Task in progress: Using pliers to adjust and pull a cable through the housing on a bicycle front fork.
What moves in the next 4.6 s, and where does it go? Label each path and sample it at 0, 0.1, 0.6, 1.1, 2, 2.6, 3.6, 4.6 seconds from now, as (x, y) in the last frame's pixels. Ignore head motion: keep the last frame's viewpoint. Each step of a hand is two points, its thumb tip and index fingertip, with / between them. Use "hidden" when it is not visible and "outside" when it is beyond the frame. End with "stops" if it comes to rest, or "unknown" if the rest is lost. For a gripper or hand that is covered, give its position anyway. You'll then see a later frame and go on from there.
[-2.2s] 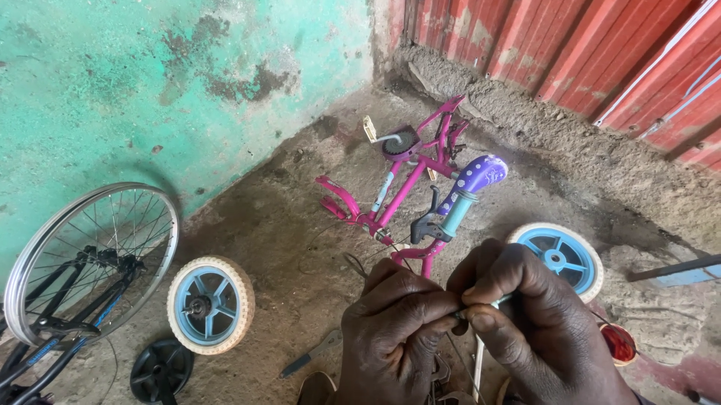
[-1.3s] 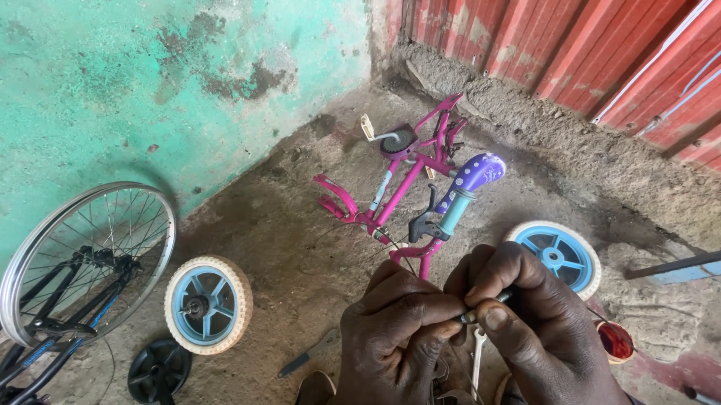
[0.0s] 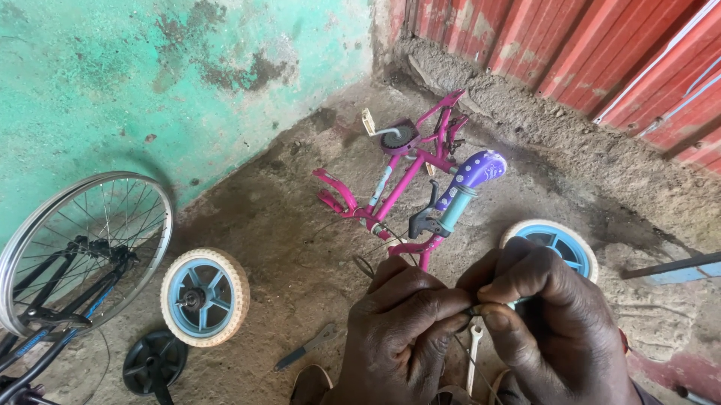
black cable housing: (363, 266) (360, 264) (374, 275) (404, 234) (412, 228) (439, 245) (370, 265) (359, 266)
thin steel brake cable: (518, 301) (510, 309) (573, 300) (600, 310) (595, 310) (601, 297) (529, 312) (531, 309)
left hand: (469, 315)/(470, 313) (469, 315)/(469, 312) (472, 319)/(472, 322) (472, 324)/(475, 326) (459, 327)/(475, 333) (459, 335)/(474, 343) (481, 331)/(479, 327) (474, 323)/(477, 319)
right hand: (487, 316)/(490, 312) (483, 313)/(493, 314) (468, 327)/(473, 323) (500, 320)/(487, 313) (504, 329)/(487, 319) (504, 337)/(493, 329) (507, 327)/(499, 317) (506, 320)/(504, 314)

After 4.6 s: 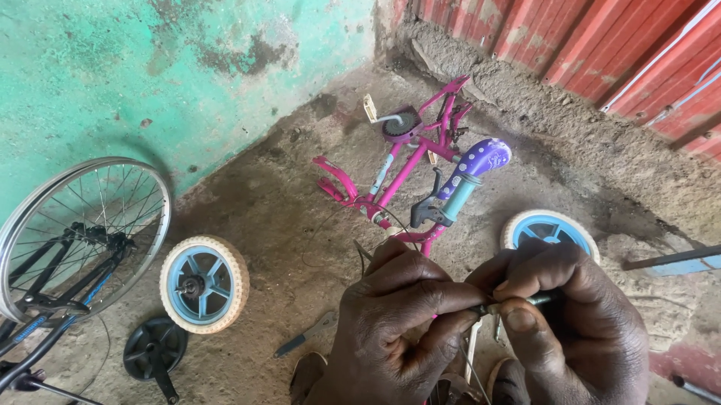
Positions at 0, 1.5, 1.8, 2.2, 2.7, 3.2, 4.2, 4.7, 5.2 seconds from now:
black cable housing: (362, 254) (370, 254) (397, 215) (403, 222) (402, 237) (408, 279) (413, 285) (412, 306) (408, 305)
thin steel brake cable: (539, 299) (531, 289) (535, 292) (535, 298) (570, 289) (482, 273) (516, 269) (624, 284) (608, 276)
left hand: (479, 313)/(483, 310) (488, 321)/(484, 322) (489, 325)/(486, 325) (487, 321)/(483, 317) (409, 250)/(425, 247) (439, 282)/(442, 268) (395, 271)/(402, 269) (464, 300)/(450, 296) (458, 285)/(447, 286)
right hand: (513, 310)/(510, 305) (515, 302)/(500, 296) (524, 308)/(503, 298) (512, 313)/(504, 305) (428, 308)/(429, 268) (488, 287)/(489, 270) (478, 286)/(487, 287) (466, 305)/(484, 304) (467, 298)/(469, 299)

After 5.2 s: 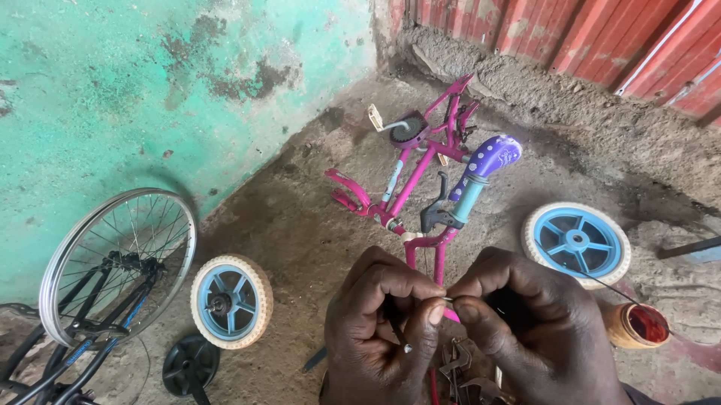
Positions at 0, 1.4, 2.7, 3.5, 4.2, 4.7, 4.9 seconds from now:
black cable housing: (397, 326) (431, 325) (425, 330) (347, 234) (344, 240) (355, 257) (352, 254)
left hand: (444, 303)/(435, 305) (441, 328)/(449, 340) (454, 329)/(454, 343) (462, 328)/(461, 331) (456, 323)/(454, 330) (451, 321)/(452, 335) (450, 323)/(453, 333)
right hand: (463, 313)/(465, 314) (458, 333)/(479, 351) (461, 339)/(480, 349) (475, 339)/(489, 350) (466, 331)/(487, 345) (470, 330)/(482, 348) (469, 331)/(485, 352)

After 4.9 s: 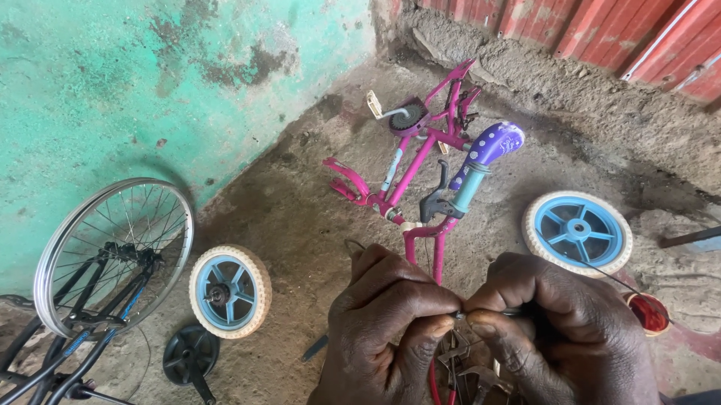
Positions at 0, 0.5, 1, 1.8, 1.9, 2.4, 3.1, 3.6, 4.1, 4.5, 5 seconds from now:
black cable housing: (354, 242) (357, 235) (454, 317) (449, 304) (336, 252) (318, 254) (307, 245) (271, 244) (308, 251) (300, 255) (291, 260)
thin steel brake cable: (608, 277) (609, 277) (597, 268) (595, 266) (469, 301) (607, 281) (596, 293) (407, 227) (581, 290) (416, 233) (413, 240)
left hand: (455, 314)/(457, 323) (456, 312)/(456, 322) (458, 316)/(460, 325) (460, 305)/(459, 309) (462, 306)/(458, 303) (429, 286)/(436, 282) (398, 250)/(402, 255) (369, 232)/(376, 232) (397, 254)/(401, 258) (381, 242)/(388, 248) (386, 246)/(390, 250)
right hand: (473, 321)/(489, 343) (474, 322)/(489, 339) (484, 321)/(498, 331) (483, 327)/(493, 323) (491, 332)/(491, 316) (467, 295)/(465, 289) (427, 257)/(424, 248) (447, 236)/(437, 228) (425, 257)/(421, 246) (440, 240)/(434, 235) (429, 238)/(426, 227)

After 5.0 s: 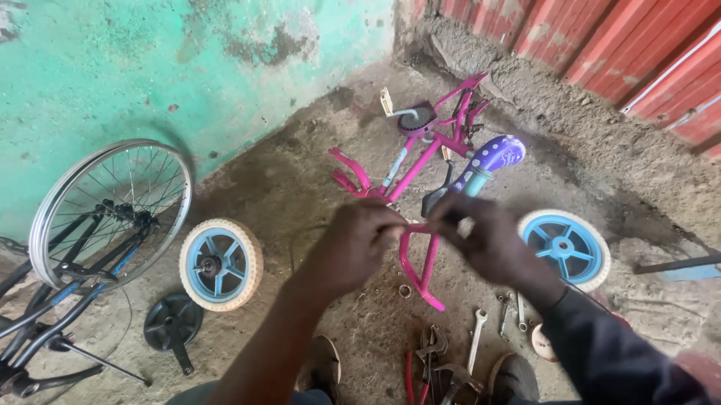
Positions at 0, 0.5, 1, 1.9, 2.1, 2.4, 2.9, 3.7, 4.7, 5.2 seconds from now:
black cable housing: (302, 231) (317, 214) (321, 209) (328, 198) (333, 205) (326, 212) (321, 222) (314, 194) (307, 209) (303, 217)
thin steel brake cable: (419, 227) (421, 214) (418, 202) (569, 278) (573, 278) (571, 278) (429, 197) (430, 198) (432, 205) (438, 203)
left hand: (395, 228)/(398, 233) (397, 219)/(404, 220) (390, 203)/(399, 208) (411, 200)/(418, 192) (407, 202)/(417, 201) (412, 205)/(420, 202) (413, 205)/(420, 204) (417, 197)/(421, 196) (419, 209)/(420, 215) (419, 202)/(430, 195)
right hand: (434, 227)/(434, 217) (435, 222)/(435, 210) (432, 209)/(431, 206) (432, 205)/(434, 211) (434, 206)/(434, 213) (433, 208)/(435, 215) (439, 208)/(442, 214) (445, 206)/(448, 214) stops

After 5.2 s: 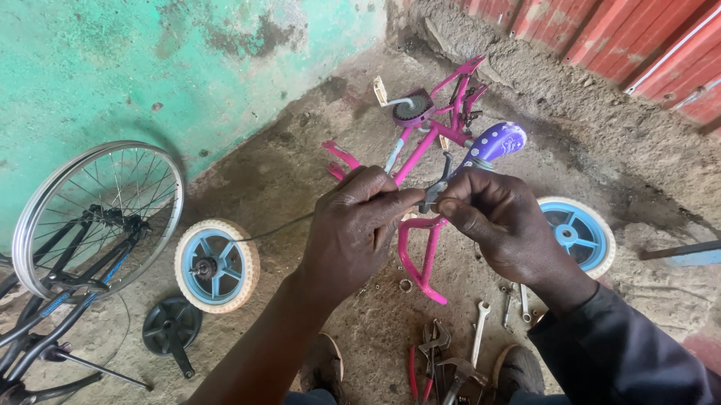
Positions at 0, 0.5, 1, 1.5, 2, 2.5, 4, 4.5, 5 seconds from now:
black cable housing: (287, 224) (289, 215) (291, 207) (308, 217) (311, 208) (405, 195) (260, 175) (525, 294) (552, 294)
thin steel brake cable: (431, 201) (427, 199) (420, 203) (426, 202) (424, 200) (417, 192) (601, 292) (384, 166) (409, 166)
left hand: (411, 202)/(423, 194) (410, 205)/(416, 201) (405, 200)/(413, 189) (413, 205)/(420, 203) (406, 204)/(415, 201) (403, 200)/(413, 196) (355, 190)/(357, 199) (498, 327)/(490, 319) (369, 161)/(374, 142)
right hand: (444, 207)/(445, 219) (450, 204)/(448, 213) (437, 212)/(435, 217) (443, 211)/(445, 217) (439, 204)/(439, 204) (425, 200)/(426, 203) (561, 201)/(545, 193) (442, 188)/(425, 201) (496, 181)/(476, 183)

